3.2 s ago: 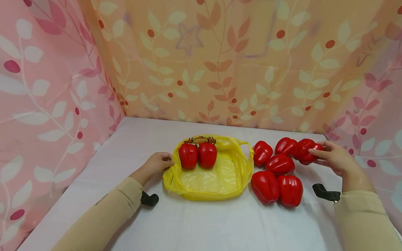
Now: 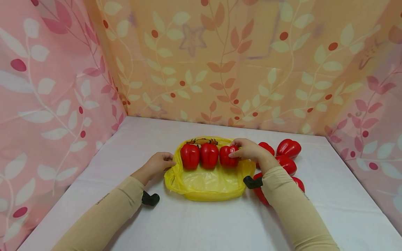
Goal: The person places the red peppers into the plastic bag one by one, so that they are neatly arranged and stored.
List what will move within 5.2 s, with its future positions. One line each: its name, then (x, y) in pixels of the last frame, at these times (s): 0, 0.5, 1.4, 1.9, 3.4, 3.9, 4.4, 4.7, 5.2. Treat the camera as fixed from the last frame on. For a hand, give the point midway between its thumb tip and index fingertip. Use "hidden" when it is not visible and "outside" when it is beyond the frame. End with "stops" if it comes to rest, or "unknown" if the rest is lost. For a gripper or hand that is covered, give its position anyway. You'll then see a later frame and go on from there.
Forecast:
red bell pepper: (299, 184) (299, 184) (299, 184) (299, 184) (299, 184) (299, 184) (293, 193) stops
right hand: (228, 153) (227, 154) (230, 148) (238, 139) (299, 159) (301, 176) (293, 184) stops

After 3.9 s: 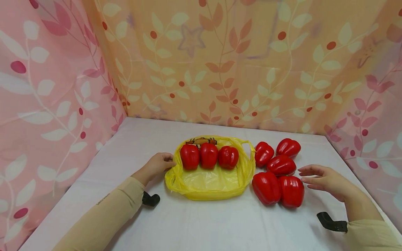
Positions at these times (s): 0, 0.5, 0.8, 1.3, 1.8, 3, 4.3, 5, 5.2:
red bell pepper: (291, 191) (291, 192) (291, 192) (292, 192) (297, 185) (255, 154) (202, 167) (193, 180) (193, 182)
right hand: (301, 176) (293, 183) (292, 184) (294, 185) (301, 178) (257, 150) (202, 161) (193, 175) (192, 177)

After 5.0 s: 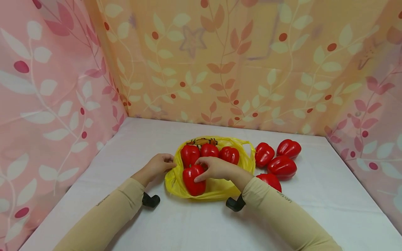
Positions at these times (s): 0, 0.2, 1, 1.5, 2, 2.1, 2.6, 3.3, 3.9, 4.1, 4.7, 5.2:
red bell pepper: (270, 183) (270, 183) (270, 183) (270, 183) (270, 183) (270, 183) (270, 183) (270, 183) (270, 183) (270, 189) stops
right hand: (194, 175) (193, 177) (196, 176) (197, 173) (208, 161) (212, 158) (235, 150) (265, 159) (271, 174) (270, 179) (268, 184) (268, 186)

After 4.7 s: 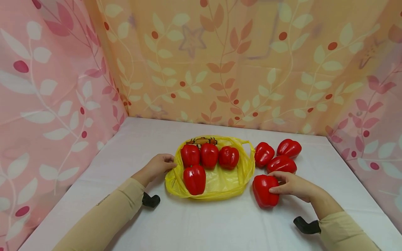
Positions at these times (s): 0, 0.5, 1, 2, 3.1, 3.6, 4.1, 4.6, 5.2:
red bell pepper: (266, 191) (266, 191) (267, 183) (246, 162) (218, 175) (214, 177) stops
right hand: (267, 184) (267, 186) (270, 179) (246, 159) (219, 172) (214, 175) (213, 178) (212, 175) (213, 174)

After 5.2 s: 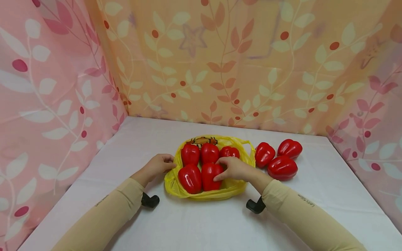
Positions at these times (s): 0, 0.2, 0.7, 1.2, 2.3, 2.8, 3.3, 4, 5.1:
red bell pepper: (283, 168) (283, 168) (283, 168) (283, 168) (283, 168) (283, 168) (283, 168) (281, 168) (286, 156)
right hand: (213, 174) (215, 173) (224, 163) (242, 155) (294, 157) (294, 164) (289, 165) (285, 165) (291, 153)

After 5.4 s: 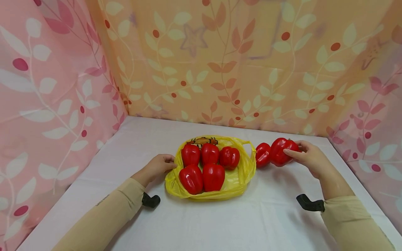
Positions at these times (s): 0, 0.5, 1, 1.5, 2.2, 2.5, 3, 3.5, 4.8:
red bell pepper: (283, 152) (266, 150) (249, 156) (239, 165) (234, 173) (235, 175) (233, 180) (231, 181) (230, 182)
right hand: (287, 148) (270, 145) (251, 151) (240, 160) (235, 167) (235, 170) (233, 176) stops

